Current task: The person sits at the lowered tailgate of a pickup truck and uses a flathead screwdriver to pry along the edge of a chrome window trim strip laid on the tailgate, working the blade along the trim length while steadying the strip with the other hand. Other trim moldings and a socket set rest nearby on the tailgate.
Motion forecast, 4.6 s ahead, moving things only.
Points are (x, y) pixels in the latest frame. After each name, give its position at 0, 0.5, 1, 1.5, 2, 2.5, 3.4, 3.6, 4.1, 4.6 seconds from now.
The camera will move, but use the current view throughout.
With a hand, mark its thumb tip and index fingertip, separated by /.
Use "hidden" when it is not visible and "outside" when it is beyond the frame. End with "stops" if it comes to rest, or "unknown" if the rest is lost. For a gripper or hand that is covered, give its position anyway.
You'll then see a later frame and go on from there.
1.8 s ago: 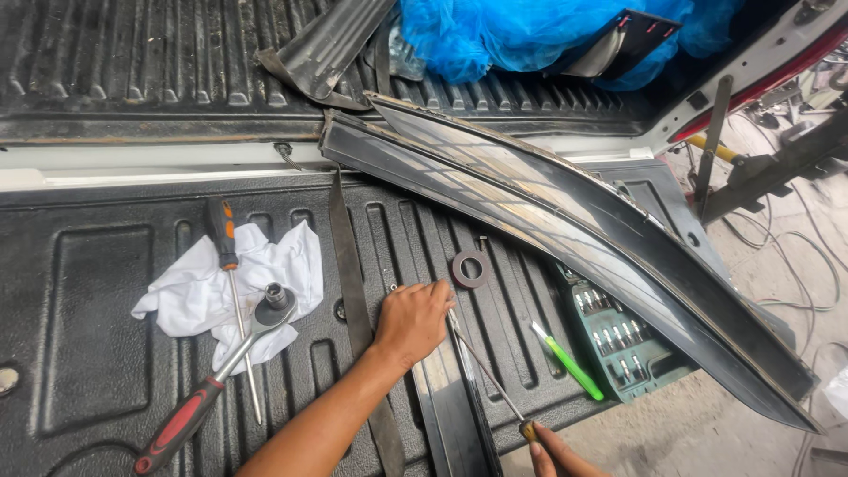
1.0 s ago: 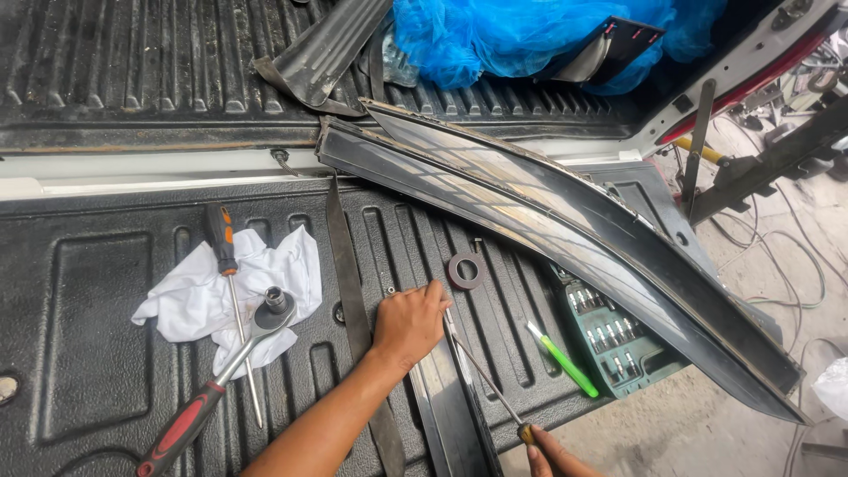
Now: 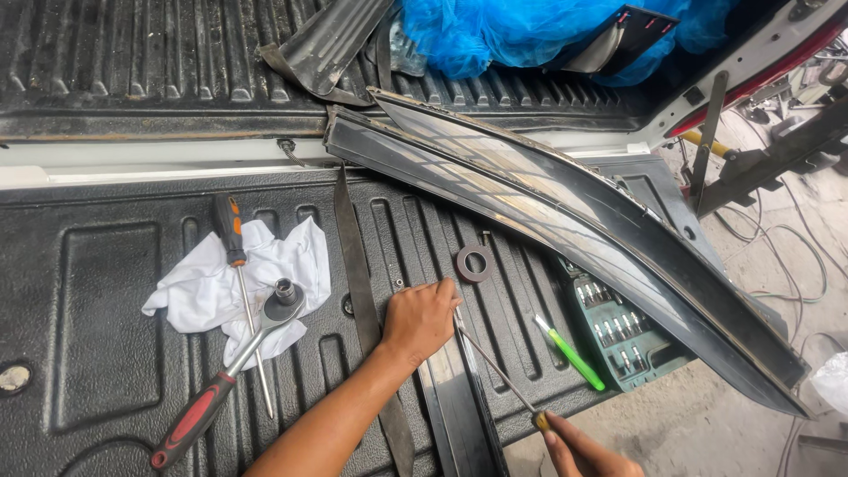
flathead screwdriver with yellow and black handle: (515, 391) (504, 383) (503, 393) (498, 376) (492, 391) (492, 387) (502, 380) (500, 385) (501, 392) (498, 399)
right hand: (545, 424)/(550, 411) (532, 423)/(537, 412) (527, 435)/(535, 417) (525, 410)/(531, 398) (519, 425)/(524, 407) (520, 432)/(523, 412) (533, 418)/(535, 410) (528, 424)/(528, 410) (523, 431)/(528, 411) (517, 437)/(522, 413)

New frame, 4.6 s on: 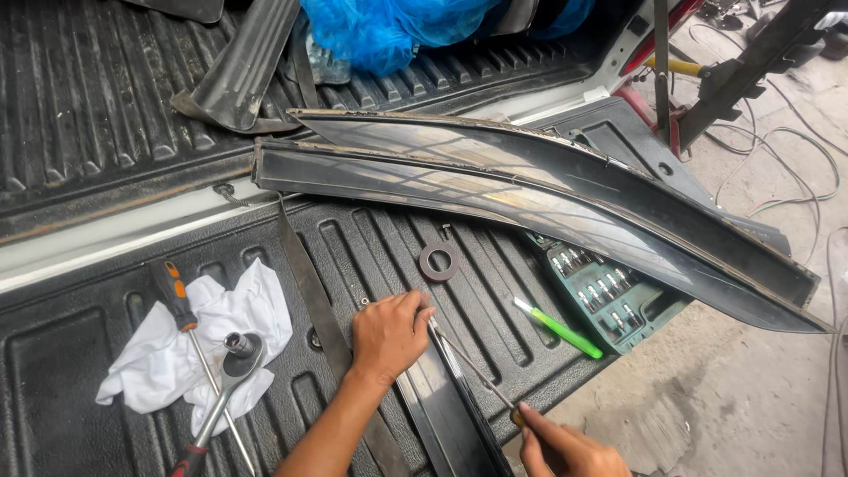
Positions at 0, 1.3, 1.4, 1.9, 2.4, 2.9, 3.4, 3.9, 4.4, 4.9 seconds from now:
flathead screwdriver with yellow and black handle: (494, 390) (503, 376) (505, 376) (514, 374) (506, 378) (505, 378) (507, 389) (505, 380) (484, 376) (491, 389)
right hand: (519, 424)/(521, 398) (534, 412)/(537, 392) (538, 415)/(538, 393) (557, 413)/(552, 392) (543, 425)/(539, 403) (547, 423)/(541, 401) (544, 421)/(541, 401) (533, 409)/(532, 391) (519, 405)/(520, 391) (519, 418)/(515, 399)

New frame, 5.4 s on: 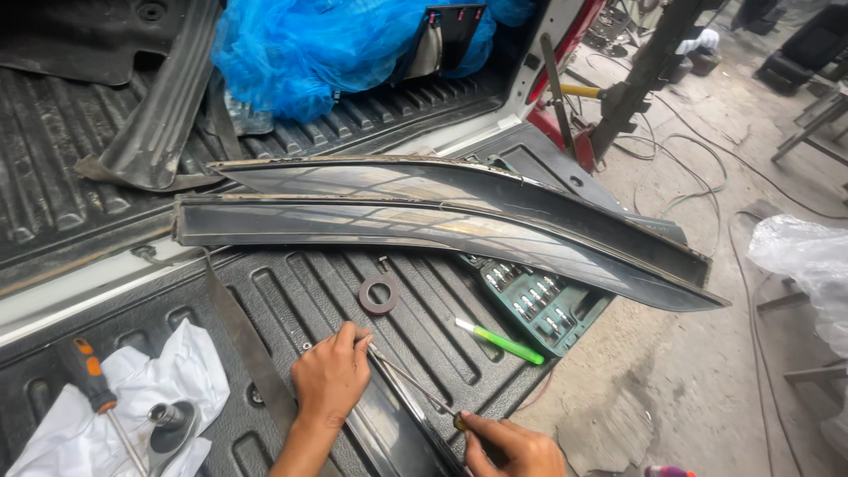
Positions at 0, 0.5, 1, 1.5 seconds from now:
flathead screwdriver with yellow and black handle: (437, 403) (451, 406) (448, 412) (454, 409)
right hand: (476, 442)/(472, 417) (486, 432)/(484, 415) (473, 443)/(471, 412) (496, 447)/(489, 437)

